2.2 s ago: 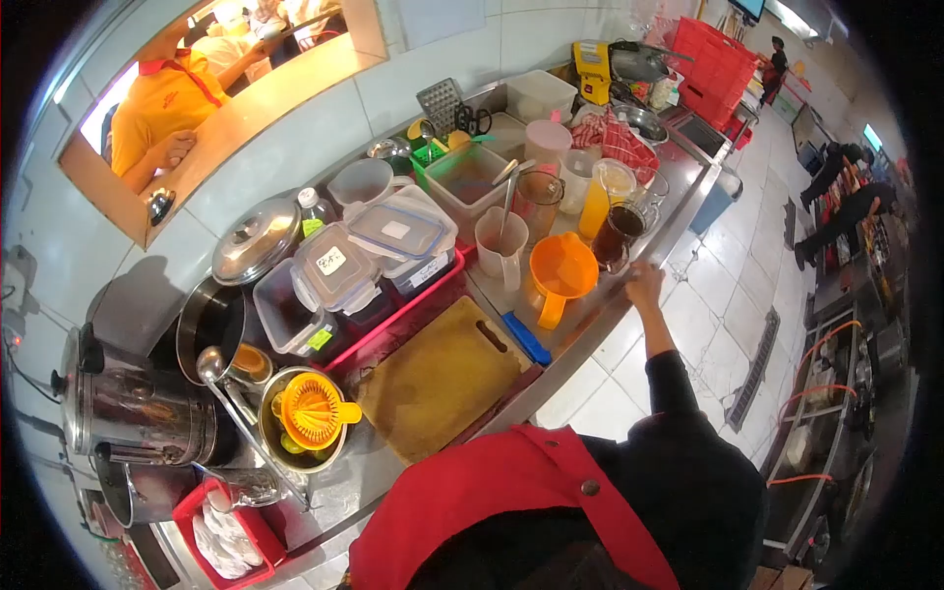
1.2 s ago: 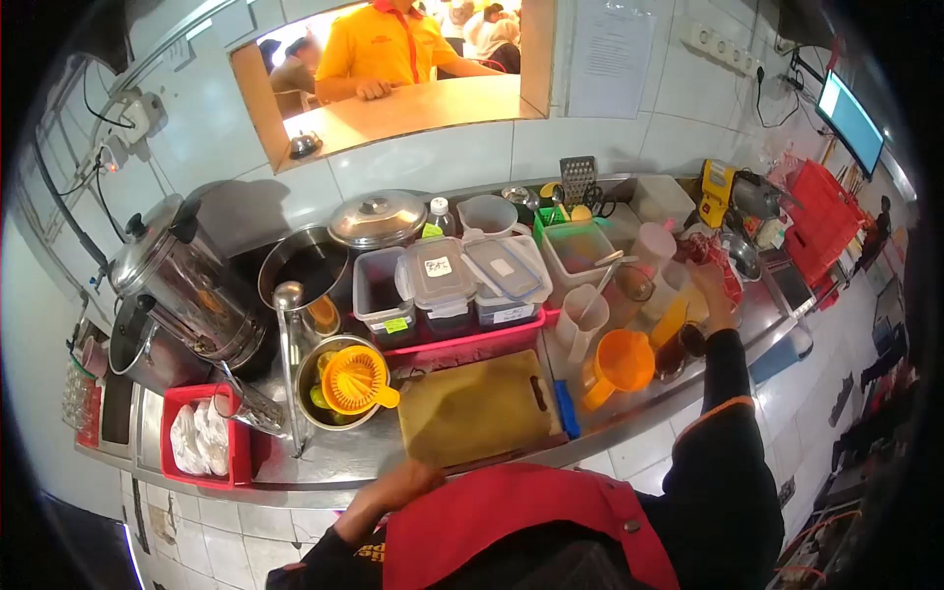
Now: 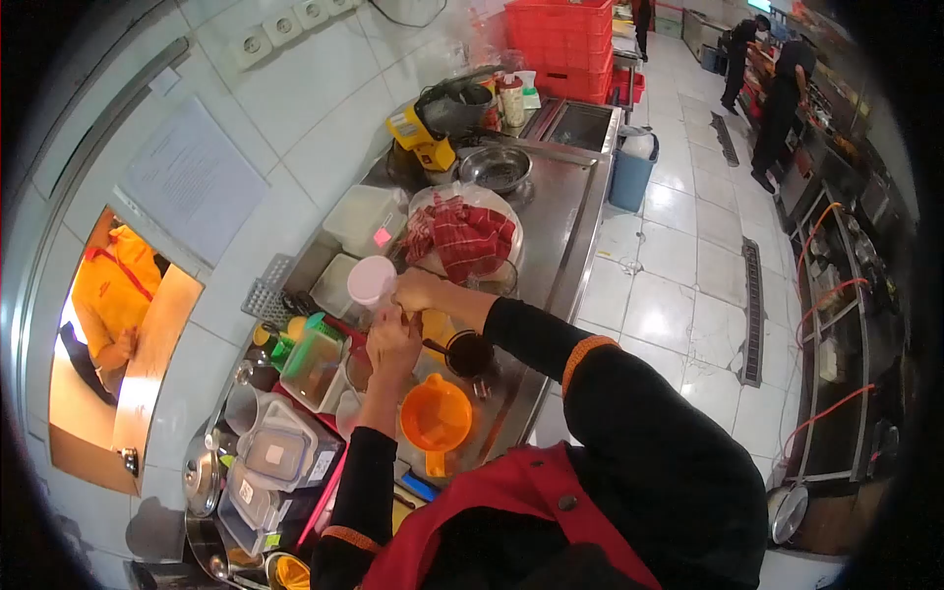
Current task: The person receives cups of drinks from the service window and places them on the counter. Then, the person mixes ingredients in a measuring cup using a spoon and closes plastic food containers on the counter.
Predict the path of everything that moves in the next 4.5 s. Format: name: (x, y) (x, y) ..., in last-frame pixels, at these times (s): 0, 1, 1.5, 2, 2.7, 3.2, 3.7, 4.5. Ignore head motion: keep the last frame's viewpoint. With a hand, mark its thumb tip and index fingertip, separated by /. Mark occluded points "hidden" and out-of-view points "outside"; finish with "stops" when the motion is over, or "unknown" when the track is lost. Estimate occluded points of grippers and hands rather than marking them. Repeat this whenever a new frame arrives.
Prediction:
left hand: (417, 318)/(402, 316) (421, 308)/(399, 313) (424, 307)/(398, 314) (424, 307)/(397, 313) (440, 337)/(401, 310) (440, 322)/(401, 310) stops
right hand: (407, 314)/(403, 303) (398, 300)/(405, 293) (396, 294)/(408, 289) (398, 293)/(405, 286) (404, 286)/(409, 287) (387, 297)/(397, 290) (375, 287)/(392, 285) (368, 299)/(386, 294)

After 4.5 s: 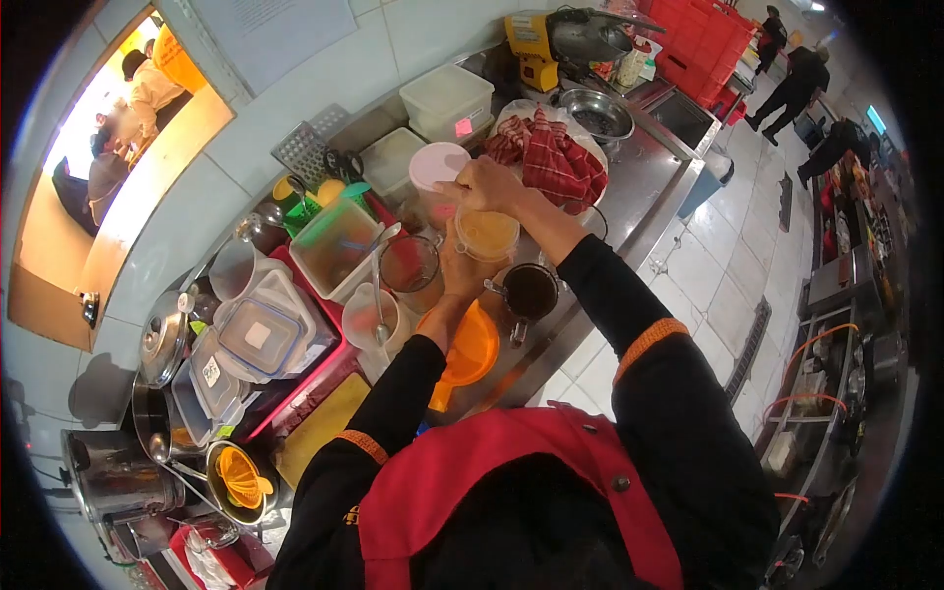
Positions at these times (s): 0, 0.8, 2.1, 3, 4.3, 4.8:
translucent plastic measuring cup: (375, 323) (375, 323) (375, 323) (375, 323) (358, 342) (439, 325)
long metal spoon: (376, 298) (376, 298) (376, 298) (376, 298) hidden (511, 200)
tall plastic cup of orange juice: (485, 236) (446, 246) (489, 233) (486, 240) stops
left hand: (509, 255)/(468, 215) (480, 248)/(464, 227) (496, 273)/(456, 237) (382, 359)/(371, 355) (362, 388)/(353, 387) (441, 360)/(424, 358)
right hand: (443, 189)/(462, 192) (453, 207)/(469, 189) (639, 214)/(639, 215) (363, 250)/(359, 240) (457, 220)/(438, 216) (567, 217)/(549, 203)

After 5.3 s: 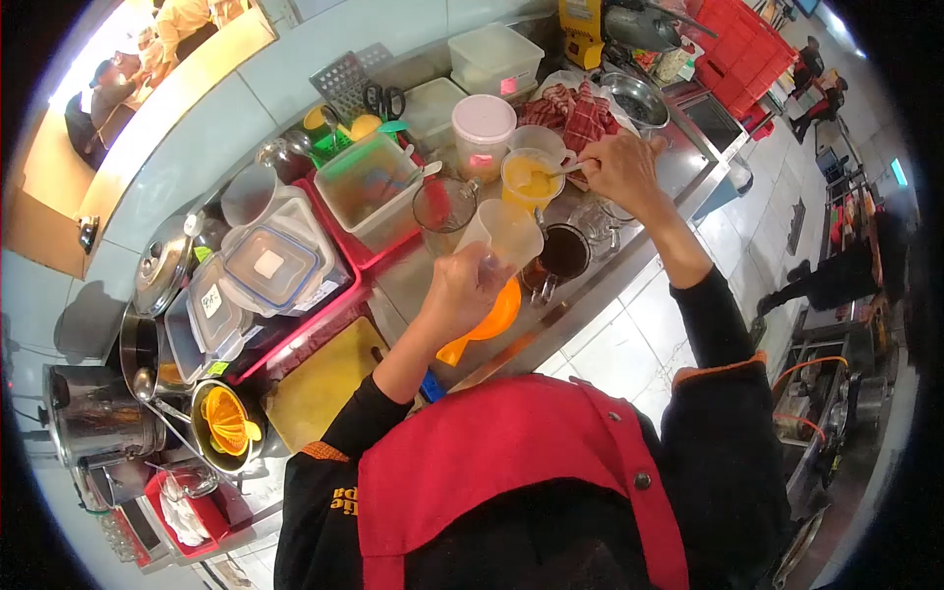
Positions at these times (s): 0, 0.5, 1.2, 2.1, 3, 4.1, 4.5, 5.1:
long metal spoon: (558, 171) (558, 177) (564, 151) (559, 169) (549, 168) (561, 174) (561, 175) (543, 186)
right hand: (593, 162)/(589, 163) (605, 154)/(606, 159) (612, 161)/(605, 153) (593, 156)/(595, 159) (604, 169)/(599, 164) (591, 158)/(594, 161) (599, 153)/(606, 158) (594, 167)/(595, 165)

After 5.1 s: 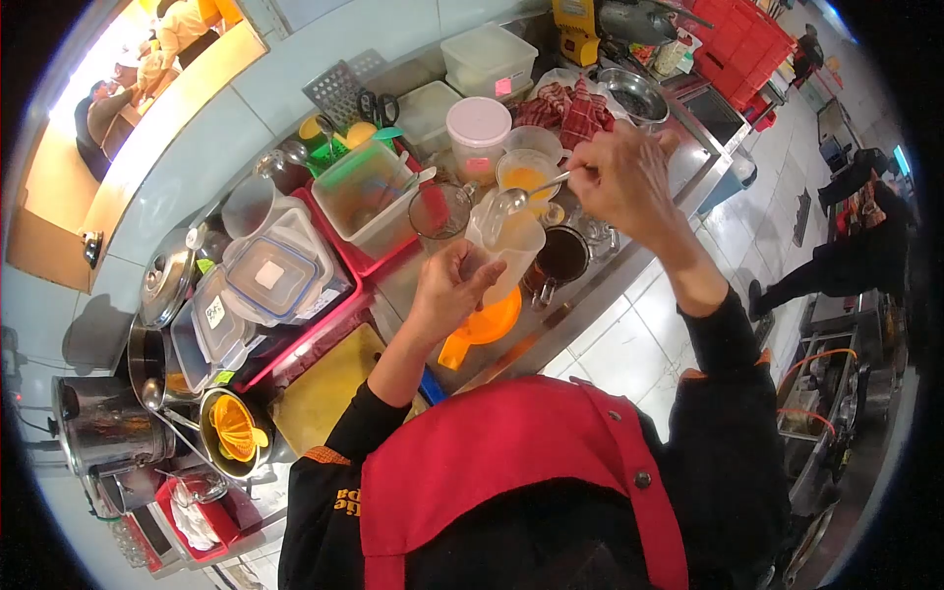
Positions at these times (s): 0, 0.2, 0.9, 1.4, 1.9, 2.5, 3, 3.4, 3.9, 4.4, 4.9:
long metal spoon: (534, 190) (528, 179) (545, 184) (558, 182) (548, 165) (544, 183) (549, 183) (551, 173) (549, 183) (555, 185) (552, 165)
right hand: (586, 168)/(588, 166) (582, 175)/(579, 170) (576, 176)/(571, 174) (597, 171)/(594, 169) (598, 167)/(594, 163) (575, 171)/(568, 168) (593, 174)/(585, 172) (606, 165)/(601, 160) (576, 180)/(574, 178) (591, 180)/(589, 174) (607, 166)/(604, 160)

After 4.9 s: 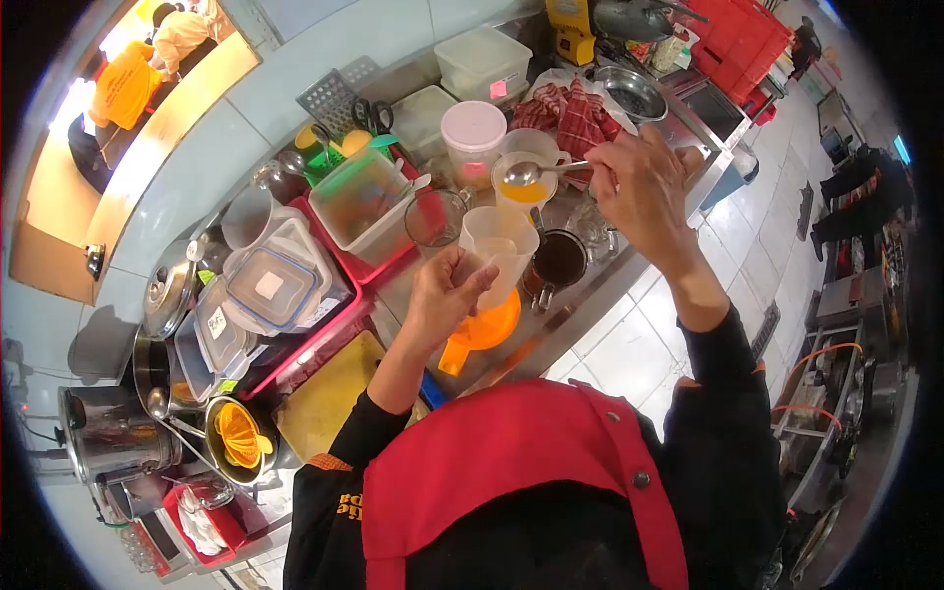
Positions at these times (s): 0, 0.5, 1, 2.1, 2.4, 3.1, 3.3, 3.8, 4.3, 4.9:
translucent plastic measuring cup: (497, 246) (491, 246) (493, 247) (422, 326) (370, 303) (360, 299) (359, 304) (363, 305) (362, 305) (369, 301)
long metal spoon: (547, 168) (542, 176) (545, 189) (443, 299) (384, 253) stops
left hand: (493, 269)/(480, 276) (491, 270)/(479, 276) (491, 270)/(479, 275) (375, 318)/(381, 338) (352, 325)/(358, 350) (370, 320)/(383, 327) (373, 320)/(387, 326) (379, 317)/(395, 325) stops
right hand: (601, 169)/(597, 163) (567, 171)/(564, 169) (586, 185)/(577, 178) (470, 320)/(450, 306) (607, 141)/(609, 133) (584, 202)/(575, 193) (570, 196)/(568, 190) (564, 203)/(568, 194) (569, 202)/(570, 196) (568, 208)/(563, 191)

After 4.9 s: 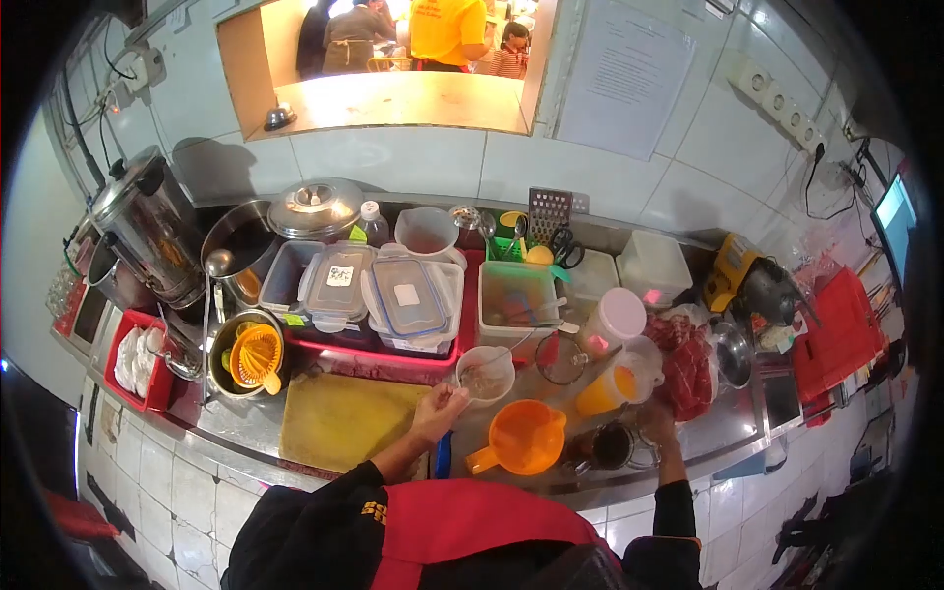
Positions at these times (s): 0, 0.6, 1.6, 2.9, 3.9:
translucent plastic measuring cup: (484, 378) (482, 374) (427, 383) stops
blue-rimmed food container lid: (407, 295) (407, 295) (406, 294) (304, 290) (296, 285)
left hand: (463, 393)/(464, 399) (455, 397)/(454, 390) (351, 410)/(360, 407) (244, 314)/(247, 298) (234, 292)/(225, 274)
right hand: (636, 415)/(641, 401) (734, 367)/(744, 366) (377, 342)/(381, 305) (290, 354)/(296, 360) (357, 449)/(364, 444)

